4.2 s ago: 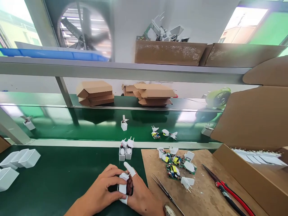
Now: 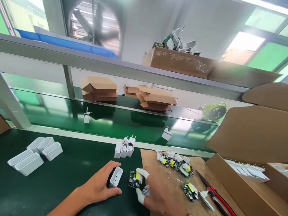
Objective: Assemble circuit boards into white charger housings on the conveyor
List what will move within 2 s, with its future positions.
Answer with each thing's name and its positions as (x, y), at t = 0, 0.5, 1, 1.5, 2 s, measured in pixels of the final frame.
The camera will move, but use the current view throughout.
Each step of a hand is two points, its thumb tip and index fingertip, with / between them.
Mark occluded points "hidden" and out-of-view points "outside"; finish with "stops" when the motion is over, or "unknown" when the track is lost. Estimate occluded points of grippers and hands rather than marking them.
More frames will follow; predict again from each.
circuit board with yellow transformer and white plug: (136, 179) (130, 168) (128, 173) (126, 176) (126, 174)
left hand: (117, 191)/(121, 166) (114, 188)/(119, 162) (115, 181)/(120, 161) stops
right hand: (145, 192)/(138, 173) (136, 176)/(130, 160) (138, 184)/(133, 165) (134, 192)/(130, 165) (134, 187)/(130, 161)

